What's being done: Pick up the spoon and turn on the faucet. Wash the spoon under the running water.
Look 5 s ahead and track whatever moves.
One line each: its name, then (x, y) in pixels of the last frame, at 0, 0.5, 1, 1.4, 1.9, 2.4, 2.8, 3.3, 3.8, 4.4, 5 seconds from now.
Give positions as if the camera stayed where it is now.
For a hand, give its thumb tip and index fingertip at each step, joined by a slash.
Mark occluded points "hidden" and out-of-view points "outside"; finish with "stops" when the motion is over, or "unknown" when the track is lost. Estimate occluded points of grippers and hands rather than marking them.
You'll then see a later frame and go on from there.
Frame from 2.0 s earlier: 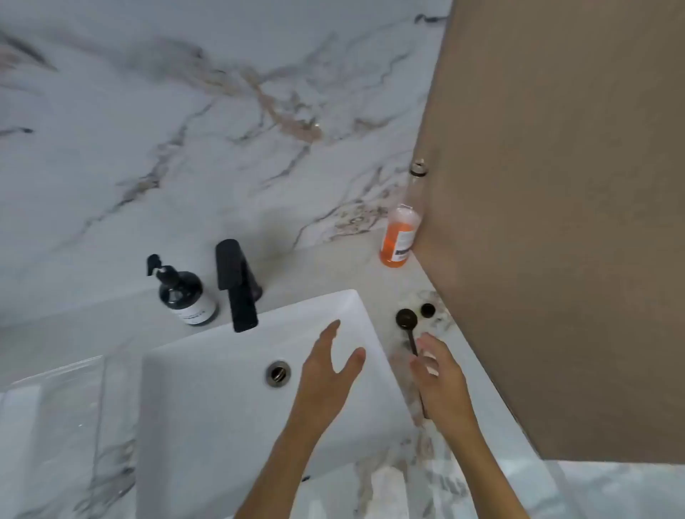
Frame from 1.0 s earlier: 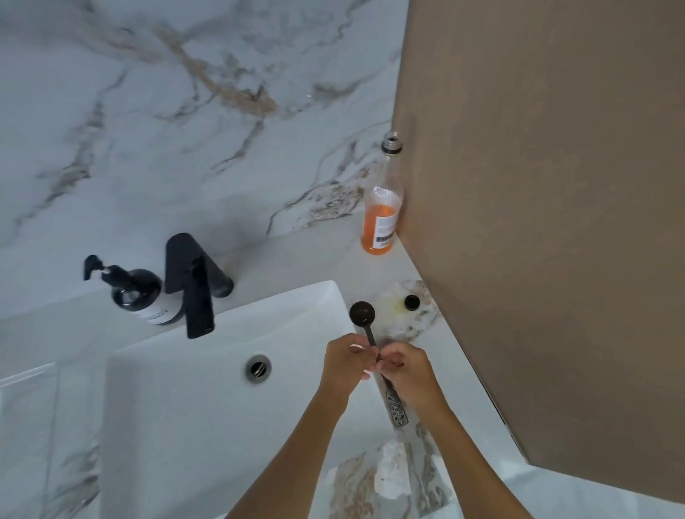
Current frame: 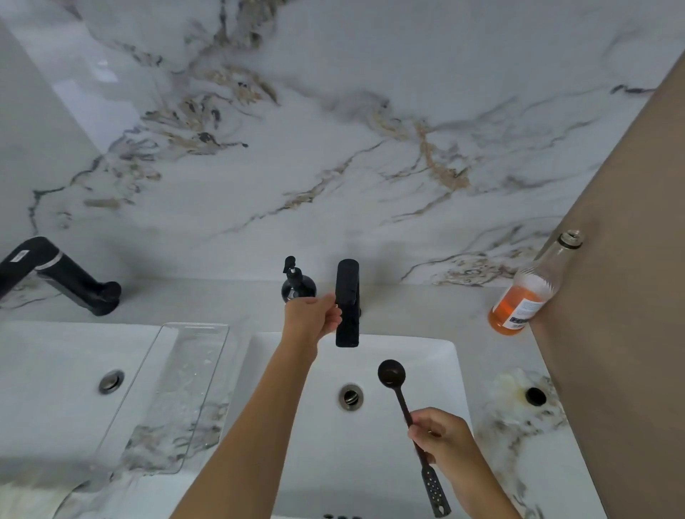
dark long-handled measuring spoon: (413, 432) (415, 434) (399, 431) (400, 410) (398, 387) (398, 369) (397, 366) (397, 365) (397, 365) stops
left hand: (333, 299)/(337, 306) (338, 281)/(341, 285) (340, 382)/(346, 376) (344, 380)/(354, 371) (341, 380)/(352, 372) (350, 367)/(349, 361) (346, 372)/(355, 373) (351, 372)/(356, 373) (348, 375)/(352, 376) (342, 365)/(349, 373) (344, 373)/(353, 371)
right hand: (411, 433)/(402, 430) (414, 434)/(404, 432) (396, 430)/(388, 431) (405, 409)/(394, 415) (394, 380)/(389, 380) (395, 363)/(385, 364) (394, 361)/(385, 362) (394, 359)/(385, 362) stops

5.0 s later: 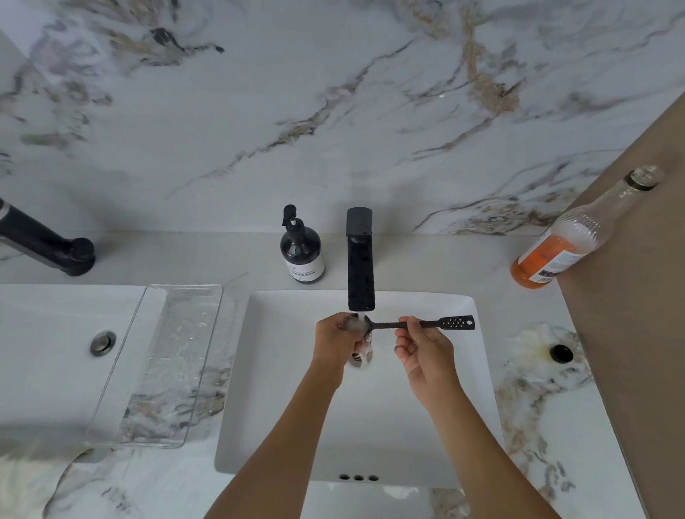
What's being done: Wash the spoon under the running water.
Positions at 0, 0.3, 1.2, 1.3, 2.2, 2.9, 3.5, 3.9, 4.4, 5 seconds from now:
dark long-handled measuring spoon: (411, 324) (397, 327) (382, 341) (383, 341) (382, 334) (387, 344) (387, 342) (385, 338) (387, 340) (382, 329)
left hand: (357, 335)/(367, 334) (344, 342)/(357, 335) (357, 340)/(353, 311) (358, 343)/(355, 313) (356, 333)/(350, 305) (353, 337)/(350, 308) (355, 337)/(355, 306) (354, 335)/(351, 306) (353, 332)/(349, 303) (351, 320)/(338, 305)
right hand: (408, 319)/(398, 321) (388, 339)/(381, 348) (363, 328)/(366, 345) (357, 322)/(367, 340) (358, 316)/(372, 340) (366, 323)/(369, 341) (360, 319)/(371, 340) (355, 316)/(367, 338) (362, 319)/(370, 339) (355, 312)/(371, 334)

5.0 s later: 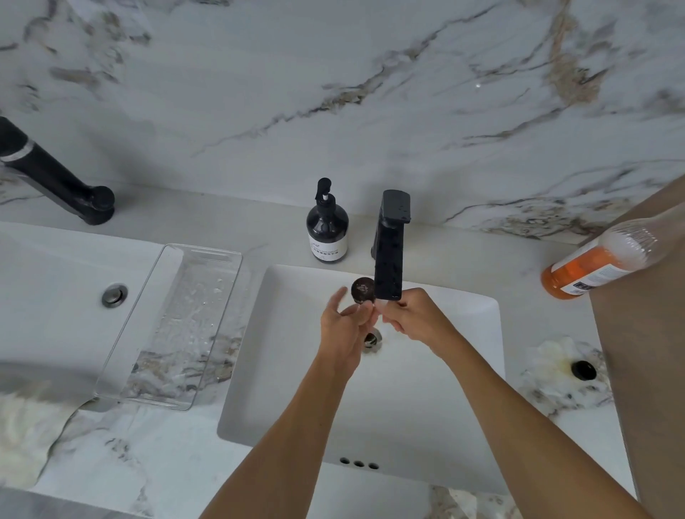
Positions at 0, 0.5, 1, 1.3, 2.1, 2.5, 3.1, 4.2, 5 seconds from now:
left hand: (371, 307)/(359, 289) (366, 301)/(370, 307) (370, 305)/(383, 307) (369, 303)/(382, 304) (370, 303)/(384, 309) (363, 301)/(373, 308) (367, 300)/(381, 307) (375, 304)/(381, 313) (376, 305)/(385, 313)
right hand: (377, 299)/(391, 324) (373, 303)/(395, 331) (380, 305)/(395, 327) (378, 300)/(393, 326) (375, 300)/(391, 331) (377, 308)/(386, 324) (378, 305)/(405, 327) (391, 315)/(392, 331) (385, 306)/(397, 329)

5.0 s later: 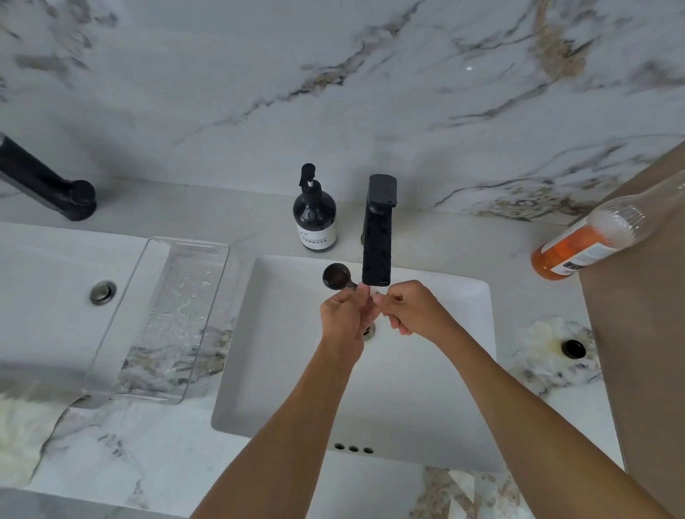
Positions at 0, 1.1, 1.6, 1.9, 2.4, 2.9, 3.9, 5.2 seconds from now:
dark long-handled measuring spoon: (382, 306) (380, 297) (381, 299) (366, 292) (354, 289) (337, 284) (324, 304) (359, 292)
left hand: (366, 292)/(376, 299) (354, 288)/(374, 299) (363, 287)/(373, 298) (350, 283)/(365, 290) (352, 288)/(361, 290) (348, 285)/(352, 285) (347, 295)/(355, 303) (366, 291)/(370, 295)
right hand: (375, 293)/(388, 315) (390, 299)/(391, 314) (386, 299)/(396, 317) (365, 286)/(383, 312) (364, 286)/(380, 308) (371, 284)/(374, 297) (368, 292)/(373, 300) (410, 291)/(405, 302)

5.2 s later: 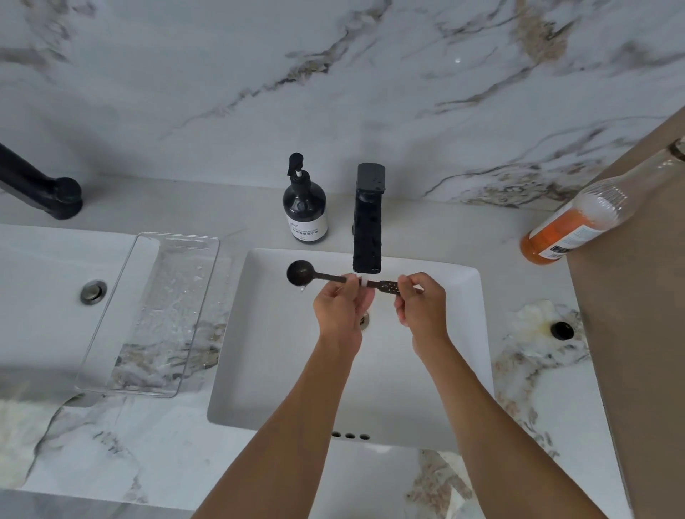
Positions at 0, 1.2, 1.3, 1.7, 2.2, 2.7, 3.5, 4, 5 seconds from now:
dark long-handled measuring spoon: (351, 281) (363, 285) (361, 282) (351, 286) (308, 286) (316, 281) (324, 282) (327, 284) (363, 292)
left hand: (357, 281)/(362, 284) (345, 278)/(349, 280) (356, 277)/(361, 280) (352, 279)/(365, 281) (328, 283)/(341, 284) (359, 283)/(356, 277) (364, 287)/(365, 290) (356, 282)/(367, 295) (351, 280)/(364, 284)
right hand: (401, 279)/(397, 290) (415, 285)/(413, 298) (410, 283)/(406, 295) (402, 285)/(398, 299) (361, 277)/(355, 292) (372, 284)/(362, 285) (373, 284)/(374, 298) (378, 288)/(378, 301) (416, 296)/(413, 306)

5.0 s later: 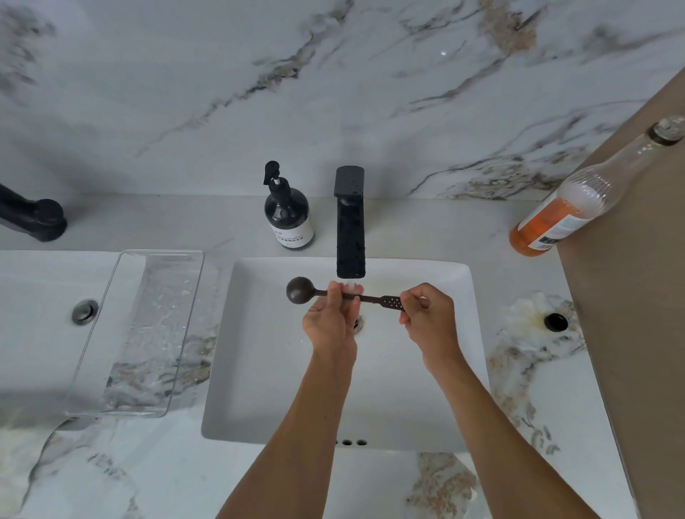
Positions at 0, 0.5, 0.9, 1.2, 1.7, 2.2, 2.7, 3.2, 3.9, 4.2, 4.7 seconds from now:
dark long-handled measuring spoon: (351, 296) (357, 294) (349, 290) (336, 291) (324, 297) (310, 293) (385, 303) (397, 306) (402, 308) stops
left hand: (338, 285)/(351, 289) (337, 285)/(347, 286) (329, 281)/(337, 283) (338, 286)/(347, 288) (349, 294)/(347, 296) (328, 288)/(341, 290) (347, 287)/(332, 268) (347, 283)/(362, 290) (344, 287)/(358, 286) stops
right hand: (405, 297)/(402, 307) (412, 294)/(410, 303) (404, 286)/(401, 297) (391, 292)/(388, 302) (360, 285)/(363, 298) (354, 280)/(352, 299) (438, 309)/(427, 320) (445, 311)/(433, 323) (452, 311)/(440, 321) (451, 307)/(437, 315) (453, 305)/(448, 316)

